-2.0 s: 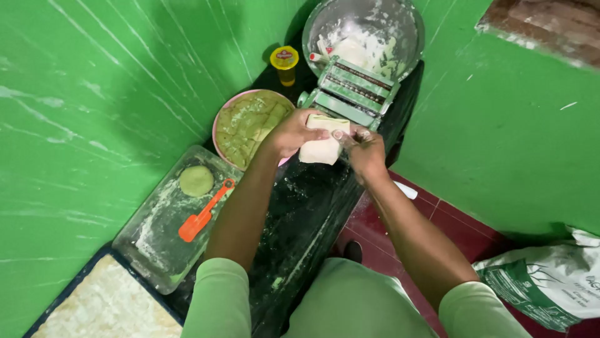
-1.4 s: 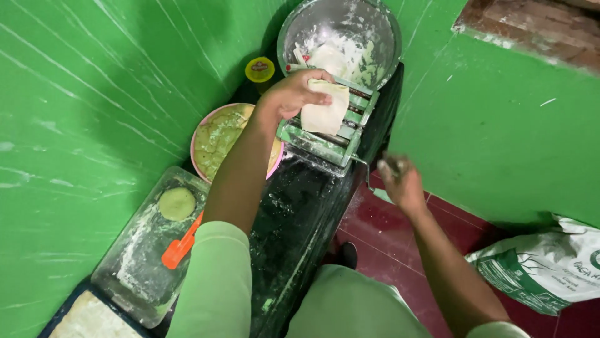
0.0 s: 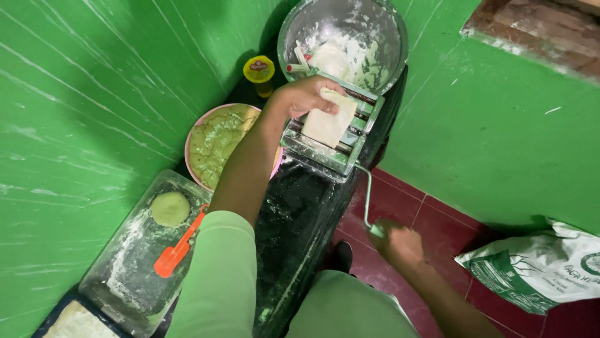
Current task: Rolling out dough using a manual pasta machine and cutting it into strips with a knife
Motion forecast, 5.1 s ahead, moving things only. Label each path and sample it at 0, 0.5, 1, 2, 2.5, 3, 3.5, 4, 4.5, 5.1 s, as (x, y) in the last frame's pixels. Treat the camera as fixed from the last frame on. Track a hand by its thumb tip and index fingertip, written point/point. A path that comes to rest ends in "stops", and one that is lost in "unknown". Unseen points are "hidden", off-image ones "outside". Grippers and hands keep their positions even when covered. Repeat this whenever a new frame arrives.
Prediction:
pale dough sheet: (329, 119) (329, 120) (328, 115) (331, 124) (327, 128) (326, 134) (307, 168) (306, 169) (293, 186) (291, 193)
pasta machine crank handle: (367, 207) (393, 161) (369, 167) (395, 149) (370, 185) (386, 181) (378, 159) (367, 198) (385, 149) (362, 190)
left hand: (334, 110)/(339, 94) (339, 109)/(343, 91) (293, 159)/(296, 152) (316, 156)/(314, 154) (301, 155)/(304, 156) (304, 171)/(296, 169) (292, 183)/(285, 178) (286, 197)/(280, 194) (273, 211)/(275, 205) (273, 217)/(271, 213)
right hand: (373, 244)/(379, 238) (430, 166)/(431, 168) (388, 175)/(391, 182) (412, 140)/(419, 141) (380, 214)/(383, 216) (417, 202)/(430, 206) (394, 159)/(397, 164) (385, 234)/(392, 236) (405, 132)/(419, 144) (370, 228)/(375, 225)

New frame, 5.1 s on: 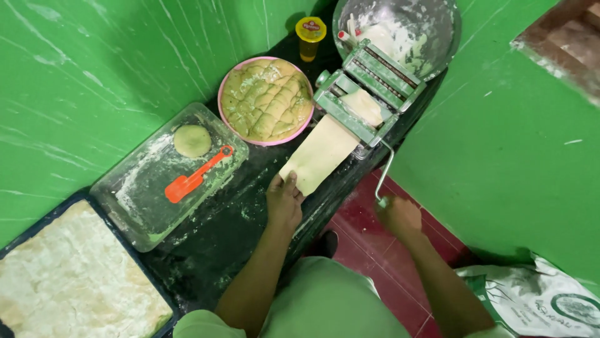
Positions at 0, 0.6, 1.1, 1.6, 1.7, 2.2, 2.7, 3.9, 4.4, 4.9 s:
pale dough sheet: (323, 150) (319, 157) (313, 160) (310, 167) (308, 167) (295, 174) (289, 187) (271, 196) (281, 192) (277, 194)
pasta machine crank handle: (384, 174) (423, 137) (386, 164) (417, 159) (422, 147) (384, 163) (396, 181) (300, 198) stops
left hand: (295, 169)/(292, 166) (286, 181)/(285, 175) (277, 185)/(275, 179) (264, 197)/(266, 193) (261, 200)/(264, 193) (241, 209)/(243, 203) (233, 226)/(236, 220) (205, 254)/(204, 248) (218, 250)/(215, 249) (216, 250)/(215, 249)
right hand: (378, 212)/(383, 213) (449, 129)/(456, 144) (384, 197)/(389, 196) (449, 175)/(454, 176) (454, 139)/(459, 146) (391, 181)/(394, 183) (438, 188)/(441, 199) (316, 162)/(319, 152) (323, 129)/(327, 129) (325, 126)/(322, 130)

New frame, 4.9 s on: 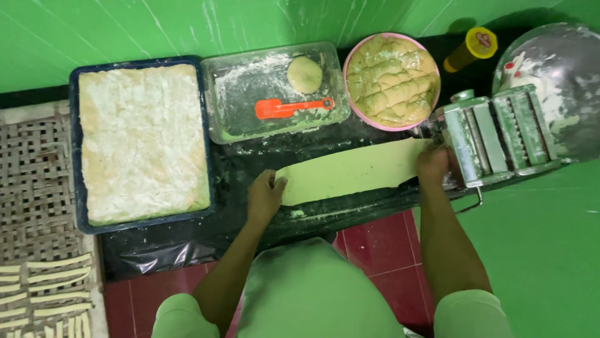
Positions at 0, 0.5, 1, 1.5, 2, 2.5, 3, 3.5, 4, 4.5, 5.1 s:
pale dough sheet: (352, 172) (352, 173) (347, 171) (325, 166) (318, 168) (322, 172) stops
orange plastic spatula knife: (292, 107) (292, 107) (292, 107) (292, 107) (292, 107) (292, 107) (292, 107) (290, 94) (307, 92) (403, 154) (391, 158)
left hand: (281, 180)/(278, 178) (288, 180)/(284, 180) (260, 175)/(257, 186) (260, 182)/(255, 163) (290, 191)/(282, 163) (315, 183)/(313, 156) (319, 181)/(317, 153) (318, 174)/(318, 146) (323, 186)/(325, 159) (347, 186)/(346, 148) (386, 188)/(376, 146)
right hand: (437, 146)/(432, 147) (425, 154)/(423, 147) (442, 139)/(435, 131) (392, 147)/(398, 140) (320, 177)/(327, 152) (354, 152)/(381, 130) (363, 143)/(376, 129) (304, 95)/(305, 87) (328, 96)/(320, 78) (408, 172)/(406, 162) (397, 171)/(401, 171)

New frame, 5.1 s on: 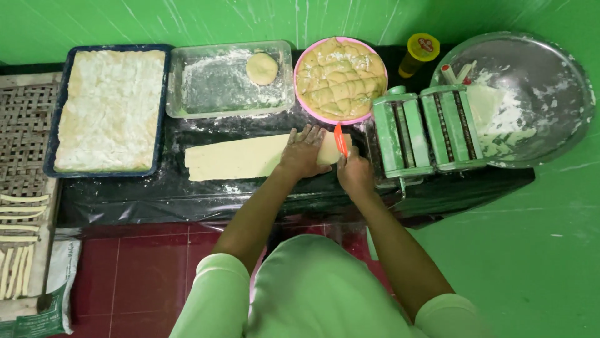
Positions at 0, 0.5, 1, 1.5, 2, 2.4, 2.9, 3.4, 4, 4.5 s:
orange plastic spatula knife: (343, 146) (336, 143) (336, 143) (344, 144) (340, 143) (337, 142) (338, 151) (343, 169) (332, 142) (333, 143)
right hand: (344, 156)/(350, 158) (336, 155)/(343, 153) (336, 155)/(340, 153) (343, 150)/(346, 149) (340, 152)/(345, 154) (337, 152)/(342, 151) (338, 162)/(343, 159) (344, 180)/(349, 183) (332, 150)/(336, 148) (331, 150)/(336, 149)

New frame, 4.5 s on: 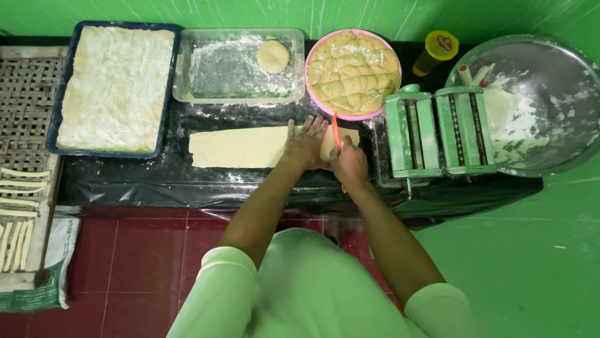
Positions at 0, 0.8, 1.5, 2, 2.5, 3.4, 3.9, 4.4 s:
orange plastic spatula knife: (338, 141) (339, 139) (336, 147) (337, 160) (340, 169) (338, 141) (336, 141) (338, 158)
right hand: (337, 148)/(342, 147) (338, 148)/(343, 145) (336, 155)/(340, 154) (337, 170)/(342, 169) (339, 177)/(345, 181) (337, 149)/(342, 149) (334, 148)/(339, 145) (337, 168)/(343, 169)

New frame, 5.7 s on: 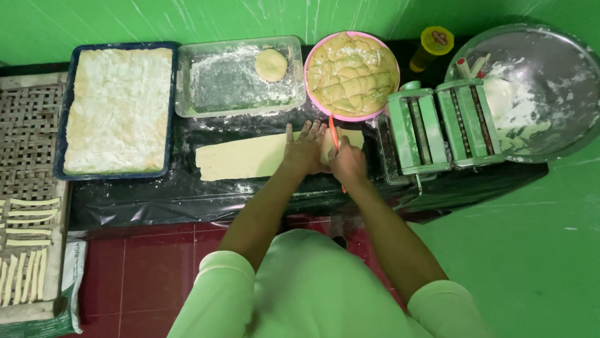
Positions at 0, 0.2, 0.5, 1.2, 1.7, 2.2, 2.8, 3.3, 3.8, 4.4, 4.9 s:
orange plastic spatula knife: (336, 141) (334, 141) (334, 141) (337, 163) (337, 164) (333, 138) (330, 141) (332, 153) (336, 171) (332, 152) (332, 137)
right hand: (335, 148)/(341, 147) (334, 149)/(339, 147) (332, 149)/(338, 144) (336, 172)/(342, 172) (337, 173)/(342, 172) (331, 143)/(338, 141) (329, 149)/(333, 144) (331, 161)/(336, 158) (335, 180)/(340, 182) (331, 159)/(336, 157) (332, 143)/(337, 139)

